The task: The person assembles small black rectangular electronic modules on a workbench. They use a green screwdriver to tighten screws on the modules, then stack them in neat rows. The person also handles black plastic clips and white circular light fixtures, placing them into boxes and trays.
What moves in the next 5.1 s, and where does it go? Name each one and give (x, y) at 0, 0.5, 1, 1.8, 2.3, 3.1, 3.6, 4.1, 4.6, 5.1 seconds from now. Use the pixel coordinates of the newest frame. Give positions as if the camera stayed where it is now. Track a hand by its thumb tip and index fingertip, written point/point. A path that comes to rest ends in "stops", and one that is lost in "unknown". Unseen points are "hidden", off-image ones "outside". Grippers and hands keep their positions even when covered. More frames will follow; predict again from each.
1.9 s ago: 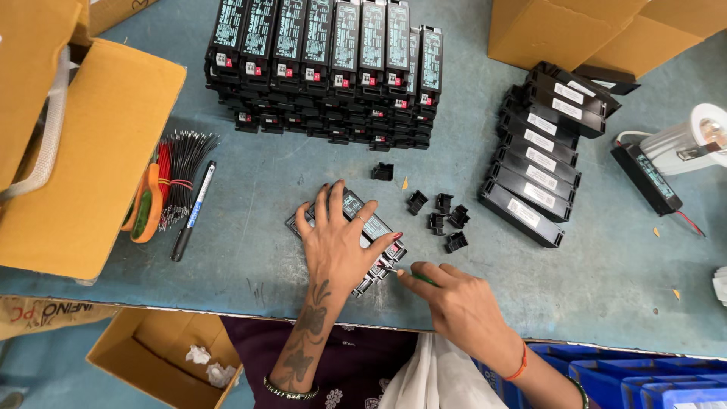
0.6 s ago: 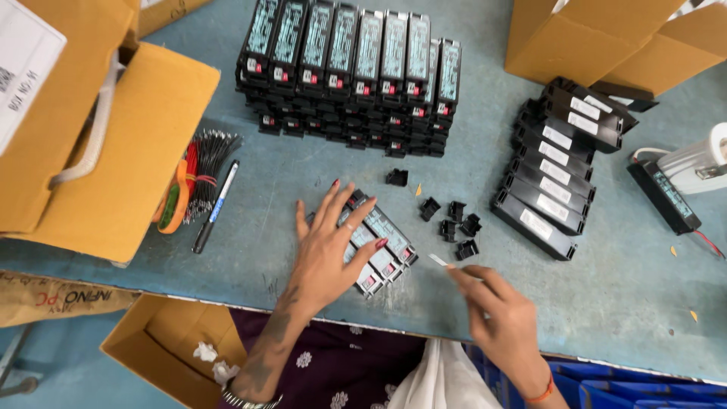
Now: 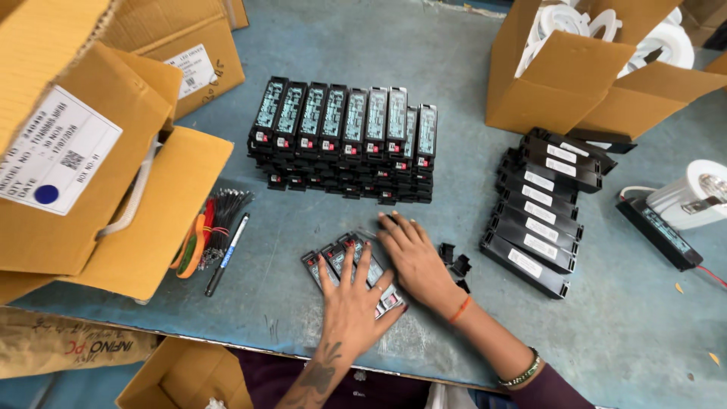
green screwdriver: (382, 240) (416, 271) (419, 269) (422, 267) (433, 264) (365, 252) stops
set of three black modules: (354, 276) (292, 236) (290, 227) (288, 219) (287, 220) (278, 230) stops
pile of black plastic clips: (452, 261) (447, 266) (447, 263) (446, 259) (452, 264) (447, 283) stops
left hand: (403, 307)/(390, 269) (313, 285)/(322, 248) (330, 250)/(281, 205) (313, 238)/(296, 205) (324, 239)/(293, 204) (277, 190)/(264, 166) (270, 188)/(267, 178) (270, 187)/(269, 180) (266, 191)/(263, 185) (267, 184)/(260, 180)
right hand: (399, 257)/(383, 229) (435, 289)/(416, 265) (428, 288)/(418, 265) (429, 285)/(421, 261) (434, 283)/(430, 263) (399, 234)/(389, 227) (344, 239)/(319, 218) (344, 239)/(322, 210) stops

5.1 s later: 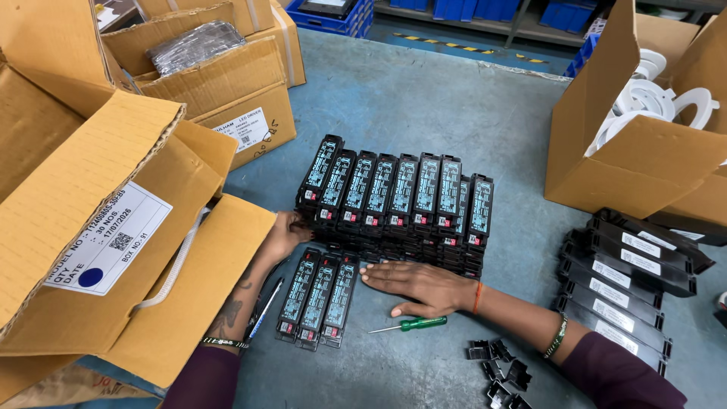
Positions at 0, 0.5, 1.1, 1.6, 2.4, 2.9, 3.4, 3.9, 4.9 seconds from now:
set of three black modules: (318, 298) (318, 298) (318, 298) (316, 300) (316, 326) (308, 334) stops
left hand: (311, 235)/(305, 229) (325, 250)/(318, 218) (327, 246)/(317, 229) (368, 291)/(363, 265) (356, 316)/(337, 277) (301, 246)/(288, 219) (319, 242)/(311, 209) (317, 247)/(307, 208) (322, 244)/(312, 199)
right hand: (392, 315)/(366, 279) (392, 312)/(367, 276) (391, 312)/(367, 278) (391, 312)/(368, 279) (362, 298)/(338, 271) (348, 306)/(320, 270) (352, 307)/(321, 271) (350, 305)/(322, 268) (348, 292)/(324, 254)

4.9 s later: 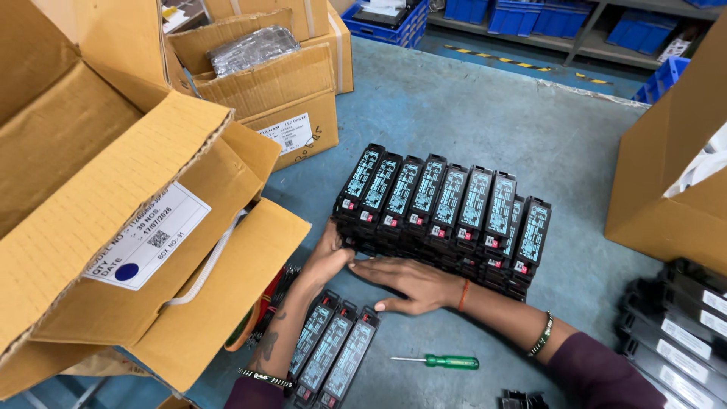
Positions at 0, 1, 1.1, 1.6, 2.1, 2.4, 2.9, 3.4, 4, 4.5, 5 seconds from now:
set of three black modules: (332, 349) (332, 349) (332, 349) (332, 349) (335, 348) (341, 339) (351, 301) (354, 288) stops
large stack of black modules: (442, 218) (444, 209) (445, 209) (445, 212) (441, 212) (441, 212) (440, 211) (438, 211) (438, 210) (433, 203) (439, 204)
left hand: (352, 255)/(346, 208) (352, 245)/(350, 204) (353, 245)/(349, 200) (359, 241)/(342, 195) (350, 378)/(316, 317) (362, 374)/(338, 325) (376, 325)/(350, 282) (377, 309)/(352, 269) (402, 305)/(389, 278) (499, 341)/(483, 295) (497, 325)/(487, 290)
right hand: (376, 310)/(354, 266) (377, 306)/(353, 262) (377, 302)/(354, 259) (382, 304)/(355, 274) (508, 363)/(482, 330) (500, 299)/(547, 263) (464, 284)/(561, 242) (464, 282)/(550, 241) (553, 346)/(570, 313) (498, 294)/(530, 255) (490, 295)/(531, 252)

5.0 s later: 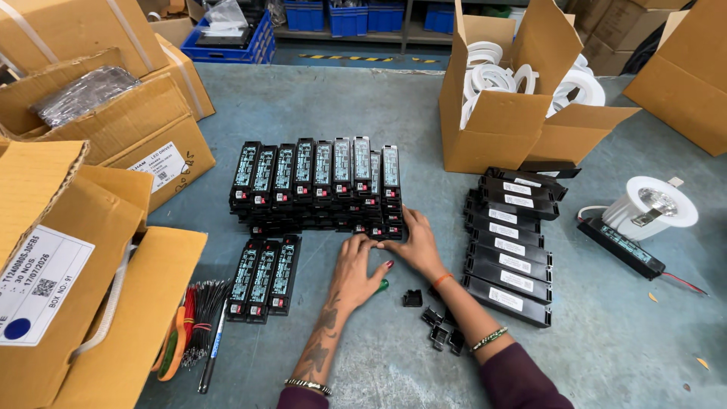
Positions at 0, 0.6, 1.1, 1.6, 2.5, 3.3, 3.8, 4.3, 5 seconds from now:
green screwdriver: (382, 285) (382, 285) (382, 285) (382, 285) (382, 285) (381, 309) (350, 322) (344, 321) (335, 317)
left hand: (390, 265)/(375, 242) (385, 263)/(373, 239) (380, 259)/(375, 243) (379, 260)/(373, 243) (370, 256)/(367, 238) (374, 305)/(374, 286) (370, 307)/(374, 291) (371, 308)/(374, 292) (374, 308)/(379, 297)
right hand: (382, 246)/(401, 204) (381, 240)/(400, 202) (416, 178)/(416, 171) (399, 173)/(377, 181) (536, 292)/(548, 248) (494, 295)/(516, 250) (490, 291)/(513, 247) (493, 292)/(514, 249) (497, 287)/(513, 249)

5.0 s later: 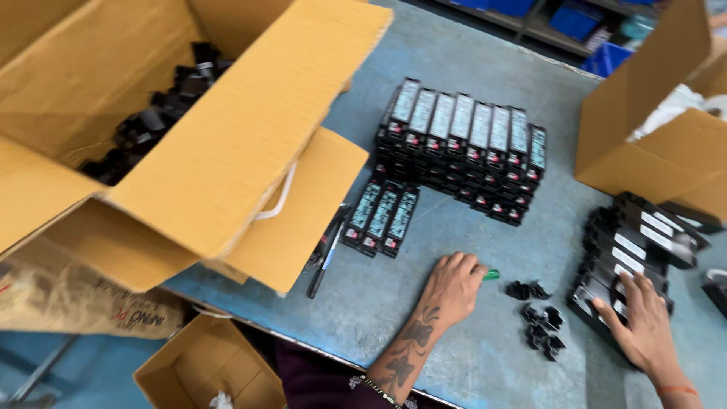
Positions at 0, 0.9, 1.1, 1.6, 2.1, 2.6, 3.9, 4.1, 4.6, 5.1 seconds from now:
green screwdriver: (479, 275) (478, 271) (477, 272) (485, 271) (497, 256) stops
set of four black modules: (619, 298) (627, 296) (629, 300) (627, 306) (630, 316) (648, 344) (492, 327) (484, 330) (456, 320) (465, 324)
left hand: (475, 281)/(483, 272) (477, 278)/(484, 263) (475, 280)/(483, 265) (482, 276)/(490, 263) (498, 265)/(508, 239) (592, 385)/(568, 292) (495, 402)/(454, 274) (473, 398)/(446, 274) (427, 372)/(430, 260) (429, 369)/(479, 286)
right hand: (598, 306)/(625, 274) (587, 321)/(614, 260) (595, 331)/(609, 260) (596, 341)/(602, 260) (595, 338)/(616, 260) (620, 379)/(646, 288) (490, 392)/(490, 278) outside/(484, 275) (468, 401)/(463, 260) (527, 312)/(507, 276)

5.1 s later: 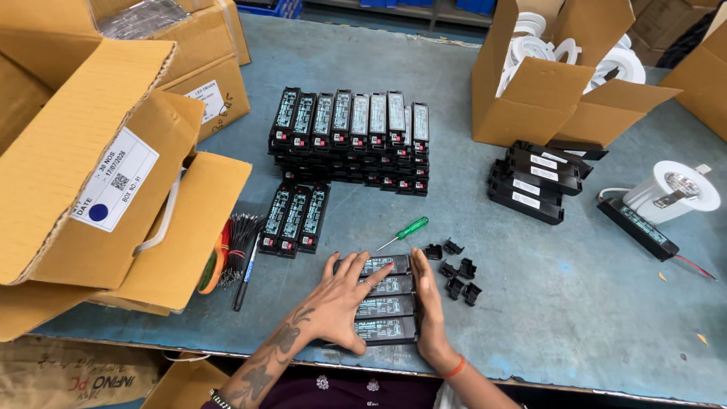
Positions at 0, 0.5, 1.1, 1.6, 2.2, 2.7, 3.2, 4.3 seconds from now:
green screwdriver: (403, 233) (403, 233) (403, 233) (440, 227) (440, 327) (437, 324) (433, 317) (436, 298)
set of four black modules: (375, 300) (366, 297) (362, 294) (363, 291) (362, 288) stops
pile of black plastic clips: (456, 270) (448, 250) hidden hidden (475, 261) stops
left hand: (357, 350)/(389, 263) (360, 360)/(382, 261) (410, 310)/(393, 258) (409, 302)/(397, 255) (399, 290)/(396, 257) (402, 289)/(400, 255) (400, 291)/(401, 254) (400, 283)/(387, 246)
right hand: (429, 276)/(417, 249) (427, 280)/(428, 250) (441, 252)/(437, 224) (449, 241)/(451, 229) (448, 340)/(438, 319) (439, 338)/(424, 314) (431, 331)/(417, 320) (436, 312)/(415, 299)

